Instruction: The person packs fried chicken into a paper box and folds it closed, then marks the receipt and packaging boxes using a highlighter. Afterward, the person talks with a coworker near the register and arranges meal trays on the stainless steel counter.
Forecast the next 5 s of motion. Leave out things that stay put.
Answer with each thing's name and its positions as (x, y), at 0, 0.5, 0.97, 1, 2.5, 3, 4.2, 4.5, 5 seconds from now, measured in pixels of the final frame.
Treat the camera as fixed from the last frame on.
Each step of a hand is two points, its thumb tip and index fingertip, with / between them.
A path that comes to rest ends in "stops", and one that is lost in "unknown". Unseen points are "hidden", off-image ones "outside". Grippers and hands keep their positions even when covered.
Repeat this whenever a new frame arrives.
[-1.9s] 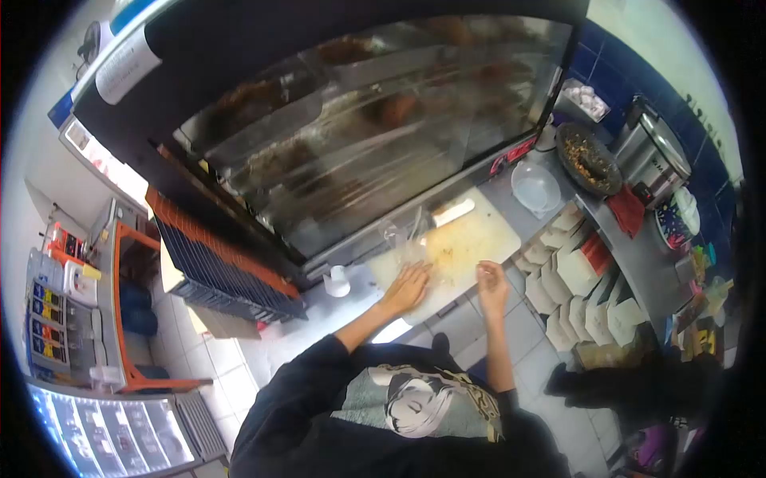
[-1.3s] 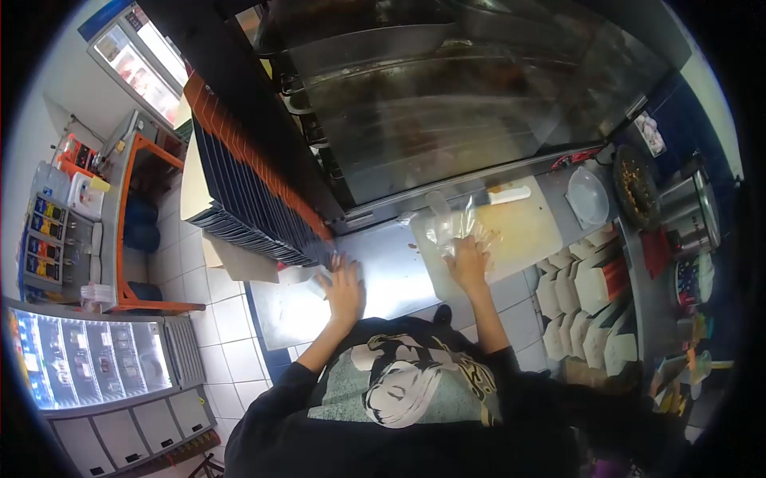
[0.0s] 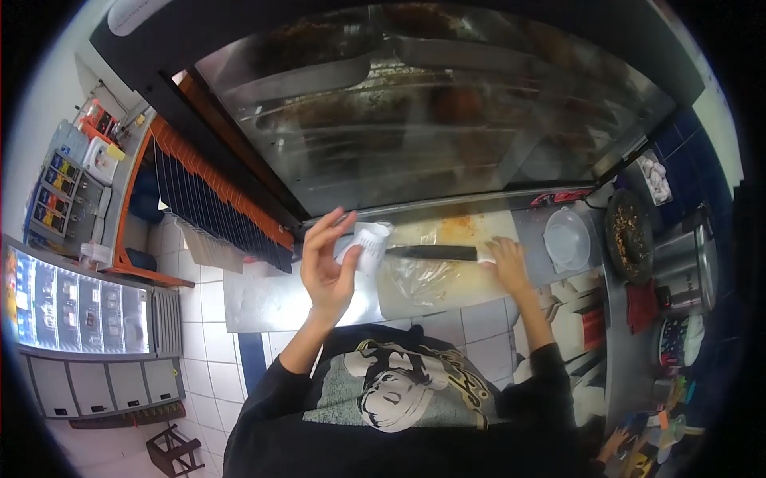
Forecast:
white printed receipt: (367, 245) (320, 174) outside outside hidden hidden hidden hidden hidden
black compartment meal tray: hidden hidden hidden hidden (652, 454) (631, 435) (633, 434) (641, 433) (630, 431)
blue and orange meal box: hidden hidden hidden hidden (659, 447) (655, 428) (660, 425) (652, 426) (651, 425)
left hand: (359, 250)/(342, 228) (306, 191)/(248, 161) (279, 103)/(240, 78) (282, 112)/(243, 88) (605, 416)/(610, 415) (635, 420)/(642, 413) (639, 416)/(646, 410) (635, 417)/(636, 416) (634, 416)/(641, 415)
right hand: (485, 264)/(488, 243) (385, 173)/(397, 80) unknown

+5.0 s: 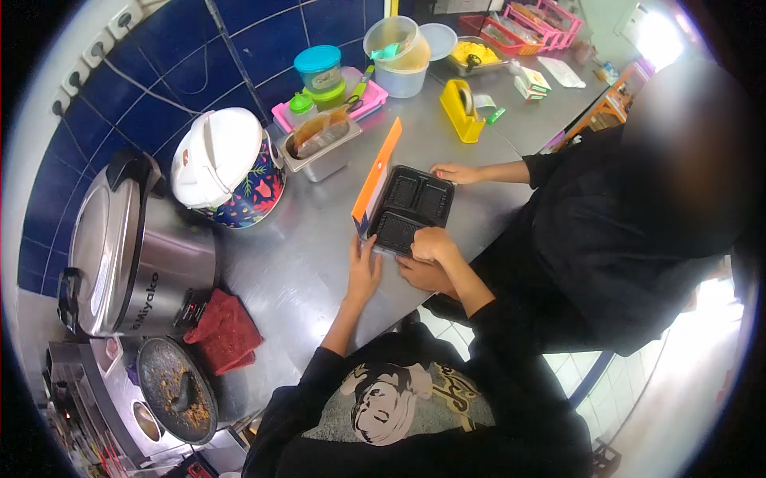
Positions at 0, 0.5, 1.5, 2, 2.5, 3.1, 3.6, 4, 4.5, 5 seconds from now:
black compartment meal tray: (410, 213) (411, 215) (398, 231) stops
left hand: (380, 254)/(375, 237) (375, 263)/(371, 241) (428, 394)/(425, 384) (469, 401)/(465, 399) (544, 450)/(530, 449) (546, 387)/(531, 389) (572, 340)/(570, 340) (567, 289)/(565, 291) (563, 232)/(563, 234) (543, 114)/(537, 108)
right hand: (417, 248)/(422, 249) (403, 197)/(406, 198) (433, 398)/(419, 393) (525, 387)/(516, 392) (570, 361)/(570, 357) (612, 325)/(608, 330) (604, 269)/(601, 274) (589, 198)/(587, 202) (576, 136)/(575, 139) (506, 73)/(500, 65)

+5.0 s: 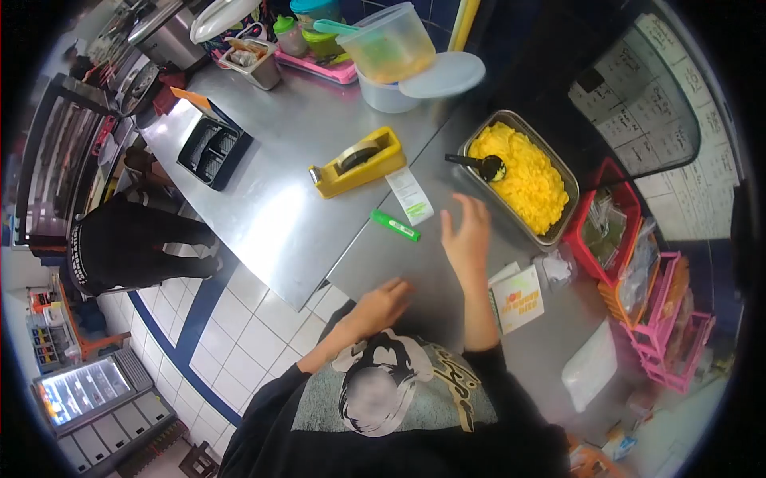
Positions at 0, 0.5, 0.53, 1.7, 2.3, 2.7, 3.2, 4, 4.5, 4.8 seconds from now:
stack of printed paper packaging: (516, 299) (513, 297) (512, 293) (449, 210) (432, 189) (431, 167) (428, 147) (420, 125) stops
yellow tape dispenser: (358, 163) (358, 163) (358, 163) (365, 155) (347, 126) (335, 122) (330, 126) stops
receipt with green highlights: (409, 195) (409, 195) (409, 195) (409, 195) (409, 195) (409, 195) (373, 147) (379, 150) stops
green highlighter: (395, 226) (395, 226) (395, 226) (395, 226) (395, 226) (395, 226) (395, 226) (379, 214) (545, 289) (564, 274)
left hand: (404, 305)/(410, 291) (446, 268)/(450, 239) (440, 262)/(443, 234) (359, 171)/(335, 150) (338, 142)/(317, 124) (350, 138)/(328, 121) (384, 177)/(378, 159) (354, 315)/(360, 300) (384, 370)/(378, 365) (390, 371)/(382, 369)
right hand: (448, 210)/(459, 194) (535, 302)/(521, 300) (534, 299)/(519, 296) (468, 218)/(468, 219) (453, 194)/(454, 197) (447, 177)/(448, 187) (443, 152)/(442, 164) (390, 233)/(389, 217) (550, 319)/(556, 314) (574, 294)/(594, 289)

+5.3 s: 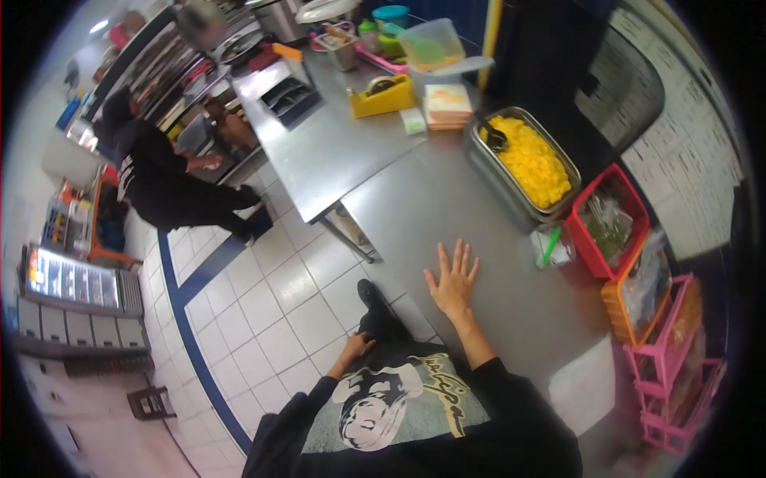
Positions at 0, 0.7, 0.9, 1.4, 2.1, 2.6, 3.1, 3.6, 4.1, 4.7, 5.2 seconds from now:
black compartment meal tray: (288, 99) (288, 99) (288, 99) (288, 99) (285, 100) (277, 97) (267, 92) (272, 95) stops
blue and orange meal box: (293, 84) (293, 84) (293, 84) (293, 84) (291, 80) (285, 78) stops
wrapped white rice portion: hidden (209, 98) (223, 96) (247, 92) (269, 89) (262, 97) stops
left hand: (376, 341)/(372, 336) (359, 329)/(357, 329) (353, 328)/(357, 324) (296, 271)/(293, 265) (277, 118)/(256, 103) (273, 111)/(253, 100) (266, 110)/(254, 100) (254, 261)/(247, 256) (275, 256)/(268, 257) (285, 266)/(276, 259) (293, 288)/(290, 286)
right hand: (428, 272)/(443, 244) (427, 272)/(440, 245) (425, 272)/(437, 245) (388, 184)/(388, 173) (281, 82)/(286, 82) (268, 92)/(272, 91) (273, 92)/(280, 93) (268, 93)/(284, 94) (270, 112)/(281, 92) (284, 162)/(286, 156) (270, 177)/(270, 154)

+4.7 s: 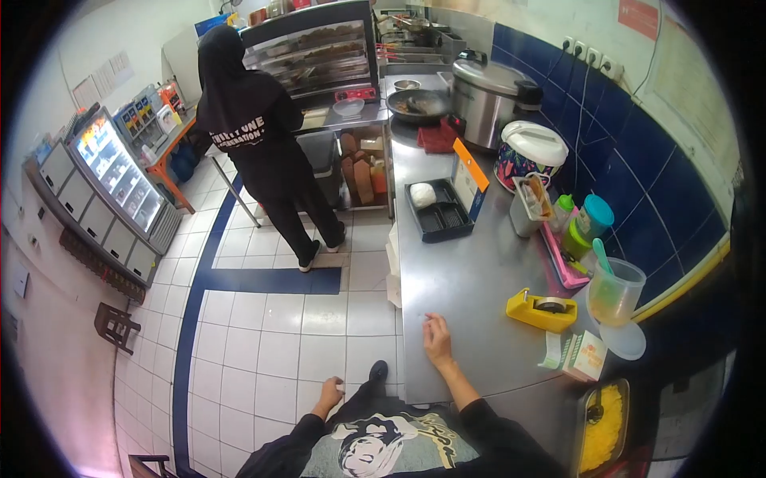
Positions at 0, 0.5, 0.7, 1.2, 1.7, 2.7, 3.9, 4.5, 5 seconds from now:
left hand: (346, 392)/(341, 380) (341, 412)/(339, 408) (340, 404)/(339, 402) (340, 402)/(341, 401) (345, 413)/(344, 408) (369, 400)/(363, 396) (387, 401)/(382, 395) (390, 401)/(383, 393) (392, 397)/(386, 389)
right hand: (421, 328)/(426, 321) (398, 337)/(412, 310) (397, 335)/(412, 309) (392, 357)/(397, 329) (388, 372)/(397, 344) (429, 341)/(448, 318) (536, 360)/(550, 355) (544, 365)/(553, 362) (543, 361)/(556, 359)

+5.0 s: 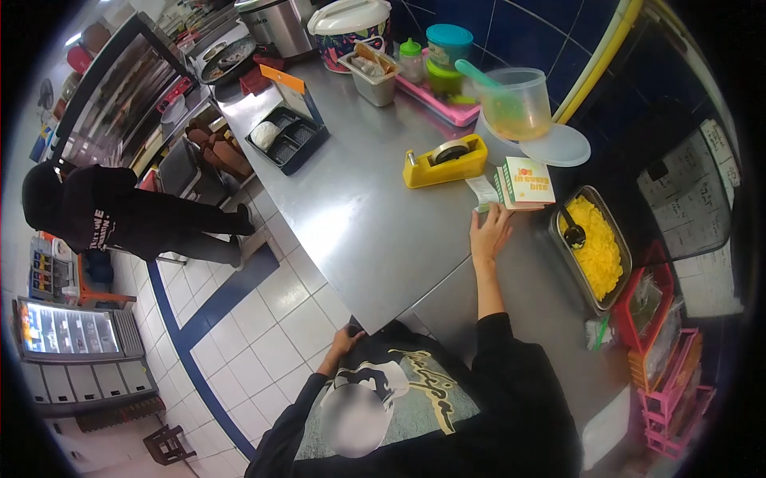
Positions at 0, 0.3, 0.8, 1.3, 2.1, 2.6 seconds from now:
receipt with green highlights: (482, 192) (483, 193) (481, 202) (480, 202) (477, 209) (477, 209)
left hand: (365, 332)/(356, 327) (364, 329)/(356, 324) (360, 327)/(351, 322) (362, 332)/(355, 329) (354, 338)/(350, 335) (349, 338)/(347, 337)
right hand: (479, 213)/(491, 203) (486, 216)/(490, 205) (475, 235)/(481, 224) (473, 235)/(487, 223) (469, 237)/(480, 222) (348, 301)/(343, 269)

